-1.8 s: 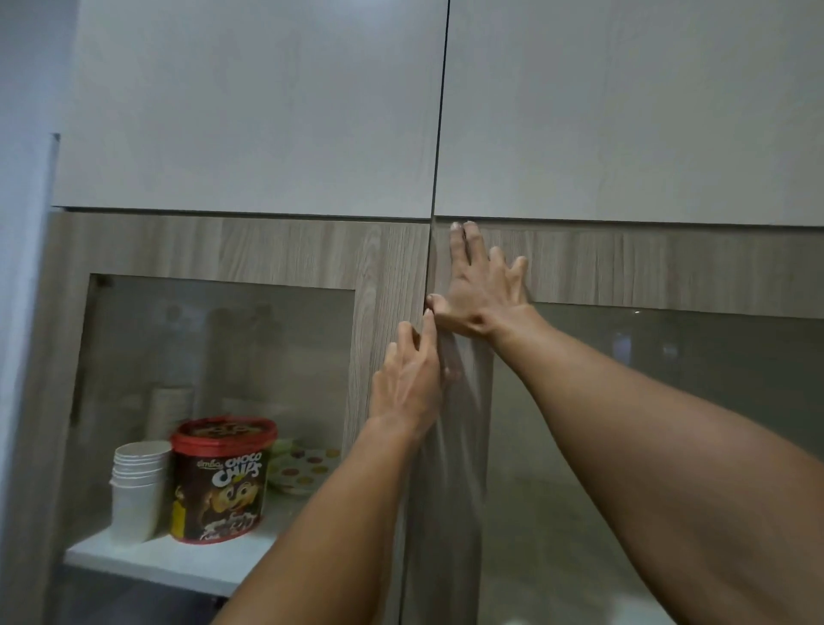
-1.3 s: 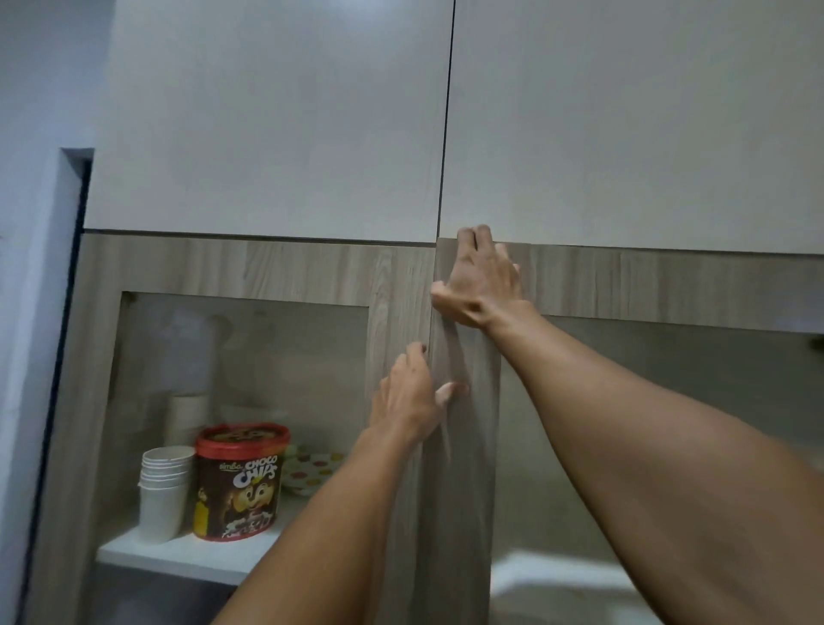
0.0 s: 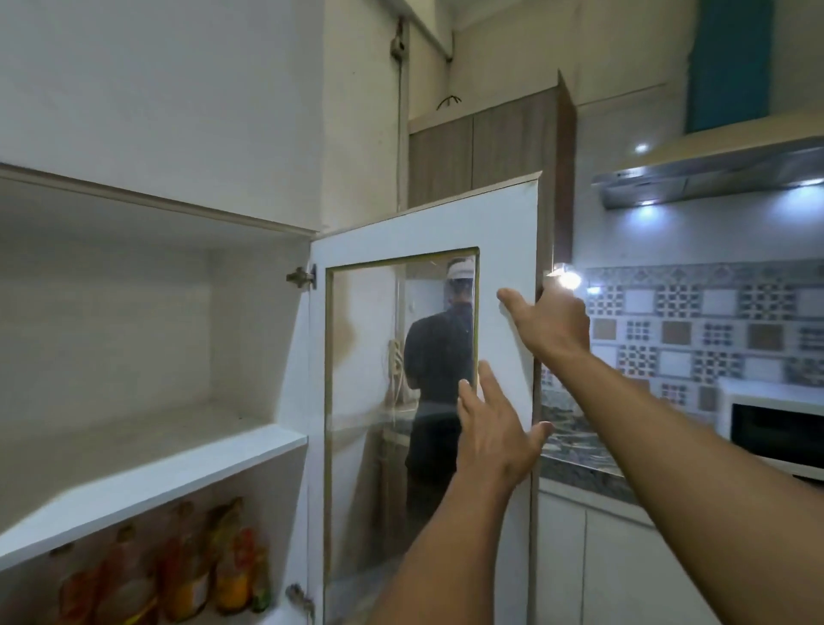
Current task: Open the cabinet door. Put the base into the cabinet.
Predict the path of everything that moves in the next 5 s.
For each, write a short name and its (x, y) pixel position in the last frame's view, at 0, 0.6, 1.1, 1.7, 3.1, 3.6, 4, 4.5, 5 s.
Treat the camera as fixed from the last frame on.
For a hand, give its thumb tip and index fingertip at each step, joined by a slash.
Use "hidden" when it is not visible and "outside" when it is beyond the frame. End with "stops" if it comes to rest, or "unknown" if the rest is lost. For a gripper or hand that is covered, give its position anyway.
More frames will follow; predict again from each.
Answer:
wood-framed glass cabinet door: (418, 445) (440, 426) (381, 427) stops
left hand: (548, 419)/(482, 355) (567, 416)/(531, 370) (502, 413)/(469, 376) outside unknown
right hand: (501, 286)/(523, 298) (550, 334)/(562, 333) (496, 344)/(501, 328) outside unknown

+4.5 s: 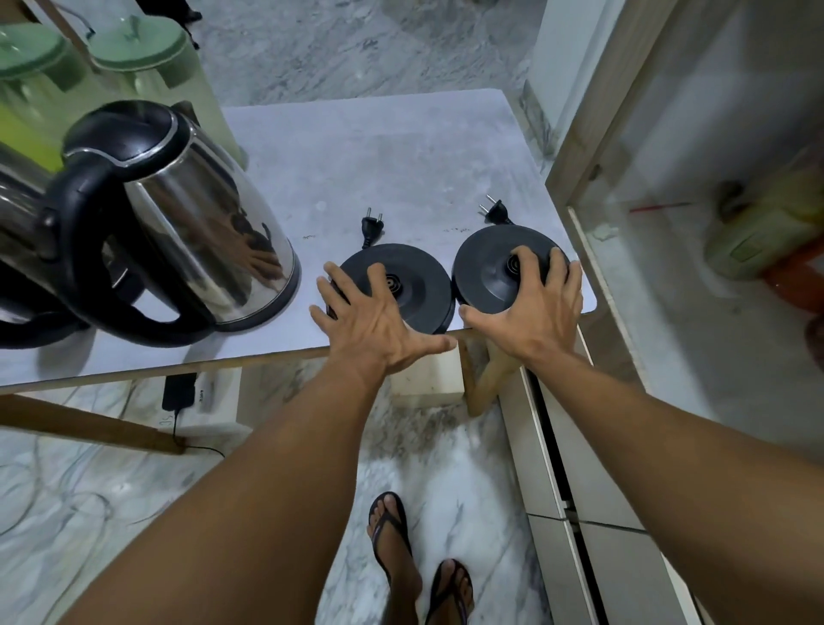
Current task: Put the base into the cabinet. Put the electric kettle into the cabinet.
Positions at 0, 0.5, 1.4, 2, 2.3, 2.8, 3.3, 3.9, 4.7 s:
left hand: (455, 339)/(376, 273) (428, 363)/(372, 286) (666, 238)/outside unknown

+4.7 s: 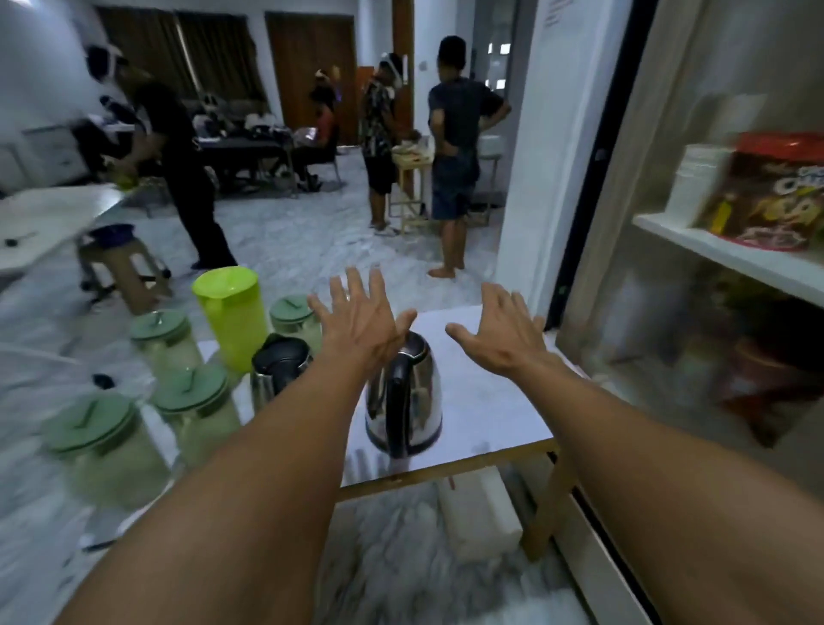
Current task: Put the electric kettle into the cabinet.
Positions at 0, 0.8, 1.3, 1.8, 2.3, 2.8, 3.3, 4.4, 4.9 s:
steel electric kettle with black handle: (279, 371) (299, 384) (324, 355) (793, 413) hidden hidden hidden hidden hidden
steel electric kettle with black handle: (403, 396) (402, 375) (453, 342) outside hidden hidden hidden hidden hidden
left hand: (411, 304)/(370, 264) (315, 391)/(310, 403) (341, 334)/(340, 351) (800, 277)/(747, 315) unknown
right hand: (448, 320)/(484, 283) (399, 384)/(407, 394) (464, 339)/(467, 345) outside unknown

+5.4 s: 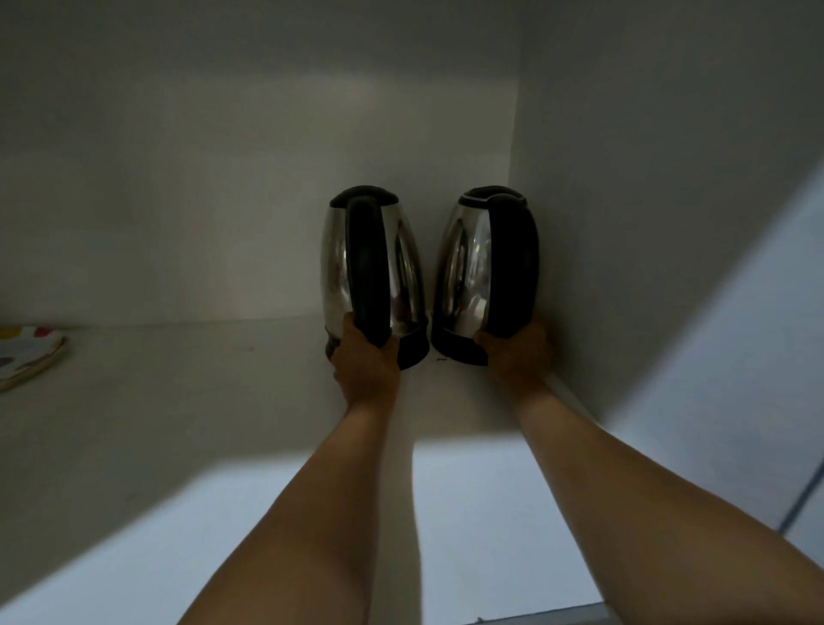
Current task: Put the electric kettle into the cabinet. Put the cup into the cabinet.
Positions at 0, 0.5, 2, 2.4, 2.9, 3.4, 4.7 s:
left hand: (393, 336)/(360, 315) (383, 353)/(345, 337) unknown
right hand: (474, 336)/(512, 313) (484, 362)/(527, 341) unknown

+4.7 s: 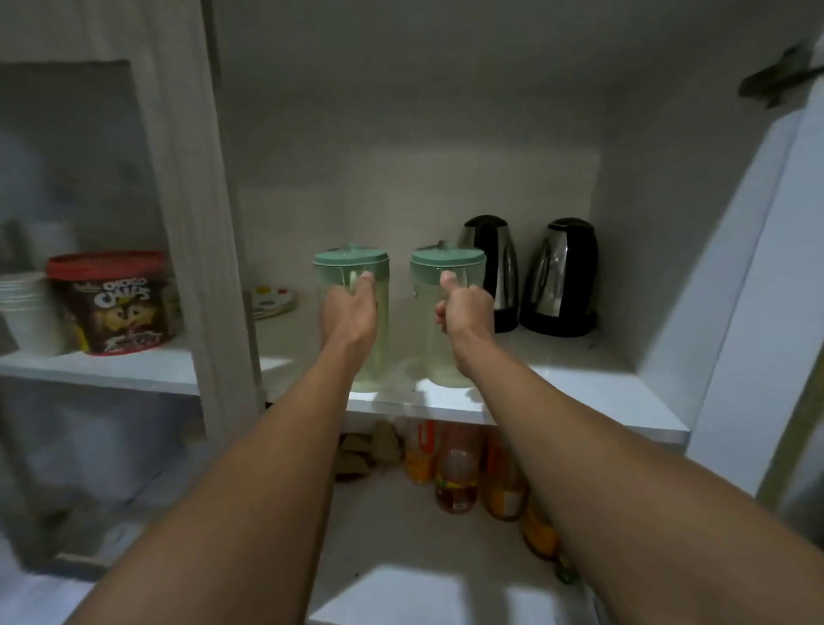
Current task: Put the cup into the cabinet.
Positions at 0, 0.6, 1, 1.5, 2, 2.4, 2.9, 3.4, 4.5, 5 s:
translucent pitcher with green lid: (353, 316) (367, 275) (373, 270) stops
translucent pitcher with green lid: (449, 313) (425, 275) (430, 271) (435, 276) stops
translucent pitcher with green lid: hidden hidden hidden hidden hidden hidden hidden hidden outside (450, 322)
translucent pitcher with green lid: hidden hidden hidden hidden hidden hidden hidden hidden outside (602, 334)
left hand: (365, 268)/(374, 301) (375, 254)/(381, 271) (380, 247)/(377, 270) (396, 273)/(370, 284) (307, 288)/(268, 249) unknown
right hand: (444, 271)/(441, 290) (421, 254)/(419, 268) (424, 243)/(425, 260) (443, 276)/(459, 287) (336, 289)/(354, 260) outside unknown

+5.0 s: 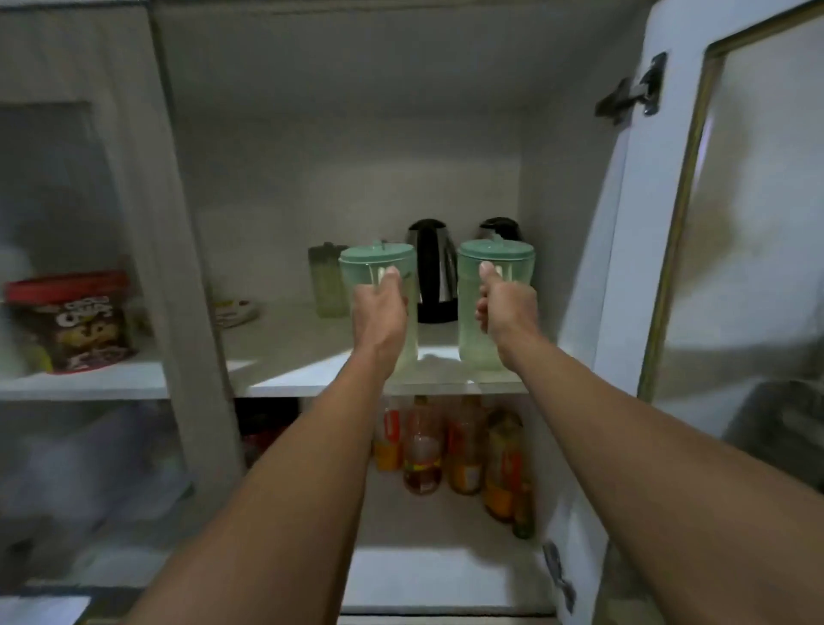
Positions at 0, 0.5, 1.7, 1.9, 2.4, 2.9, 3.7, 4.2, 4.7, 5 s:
translucent pitcher with green lid: (381, 304) (444, 295) stops
translucent pitcher with green lid: (494, 302) (527, 292) (518, 297) stops
translucent pitcher with green lid: hidden hidden hidden hidden hidden hidden hidden hidden outside (207, 325)
tall lime-green pitcher: hidden hidden hidden hidden hidden hidden hidden hidden (37, 450) (311, 322)
left hand: (391, 269)/(403, 294) (458, 269)/(460, 290) (332, 304)/(326, 321) (123, 360)/(93, 374) unknown
right hand: (483, 264)/(476, 292) (518, 267)/(514, 288) (427, 311)/(444, 331) (246, 351)/(290, 346) unknown

